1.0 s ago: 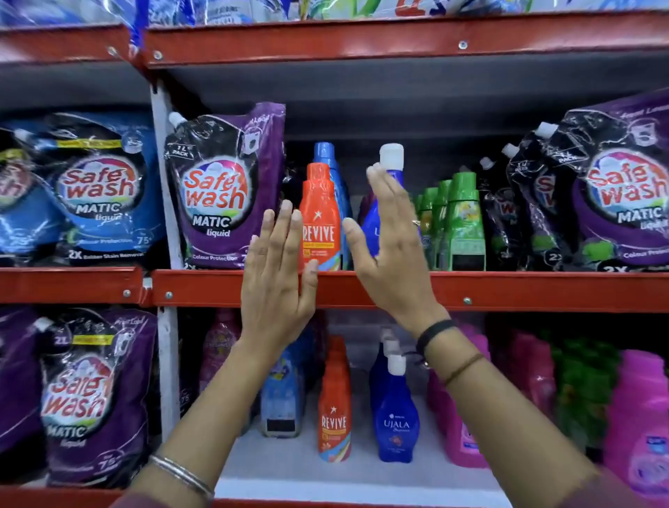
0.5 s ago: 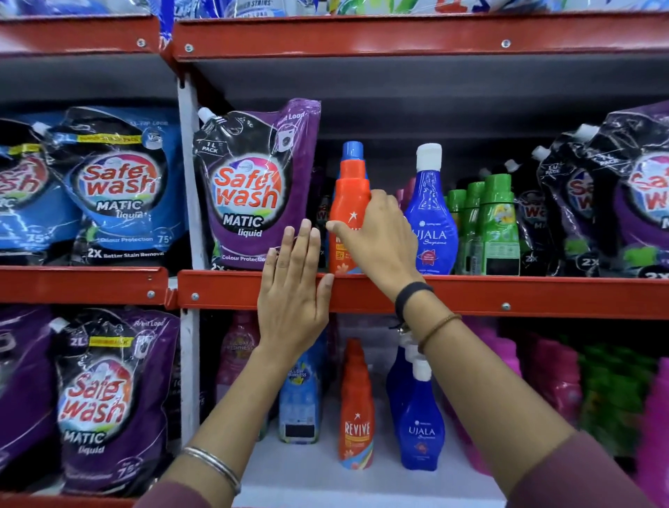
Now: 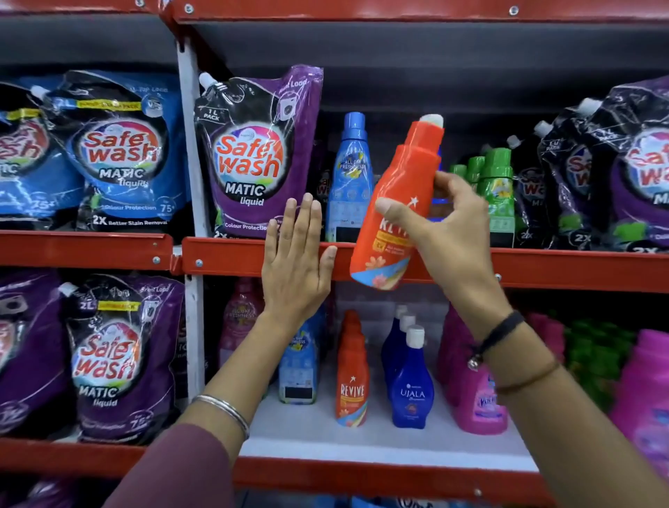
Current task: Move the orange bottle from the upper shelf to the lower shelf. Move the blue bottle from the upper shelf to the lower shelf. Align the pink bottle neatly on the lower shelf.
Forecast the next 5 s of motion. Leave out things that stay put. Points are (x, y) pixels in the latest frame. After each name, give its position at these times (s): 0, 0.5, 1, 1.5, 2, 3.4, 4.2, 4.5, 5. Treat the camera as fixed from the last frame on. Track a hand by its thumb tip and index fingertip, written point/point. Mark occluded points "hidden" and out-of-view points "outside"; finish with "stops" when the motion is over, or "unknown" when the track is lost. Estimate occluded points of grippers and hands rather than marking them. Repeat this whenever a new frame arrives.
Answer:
orange Revive bottle: (397, 207) (375, 377) (352, 399) stops
blue Ujala bottle with white cap: (440, 186) (440, 186) (440, 186) (440, 186) (440, 186) (442, 388) (461, 420) stops
left hand: (330, 242)/(311, 202) (345, 251)/(330, 212) (344, 251)/(330, 213) (343, 252)/(328, 215) (390, 253)/(376, 214) (391, 253)/(375, 214) (391, 253)/(375, 216) (422, 256)/(409, 215) (428, 253)/(411, 213)
right hand: (379, 198)/(414, 174) (358, 382)/(384, 344) (335, 409)/(363, 374) (361, 394)/(373, 362) (440, 195)/(461, 172) (430, 393)/(436, 365) (435, 404)/(440, 378) (586, 380)/(615, 366) (616, 411)/outside

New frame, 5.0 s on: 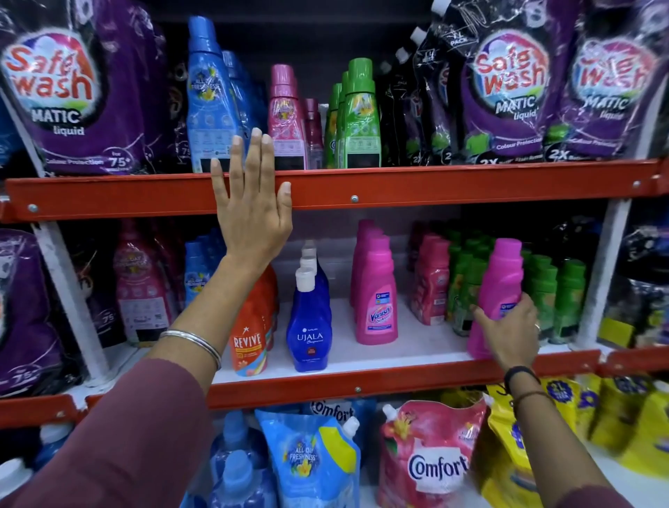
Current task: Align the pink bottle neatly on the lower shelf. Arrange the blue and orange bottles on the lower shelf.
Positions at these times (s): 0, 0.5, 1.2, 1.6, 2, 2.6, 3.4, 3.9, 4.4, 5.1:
pink Vanish bottle: (498, 299) (439, 286) (380, 305) (385, 302) (385, 302) (389, 305) (384, 304) stops
left hand: (282, 178)/(260, 135) (282, 179)/(260, 137) (283, 180)/(263, 140) (345, 257)/(337, 217) (392, 313)/(369, 282) (369, 316)/(365, 301) (278, 322)/(288, 311) (276, 319)/(293, 307) (207, 333)/(219, 313) (213, 329)/(230, 309)
right hand: (474, 309)/(521, 299) (413, 295)/(463, 286) (359, 313)/(407, 306) (406, 300)/(407, 306) (416, 302)/(412, 298) (426, 311)/(402, 310) (340, 312)/(328, 312) (347, 318)/(328, 318) (264, 330)/(263, 322) (264, 328)/(249, 330)

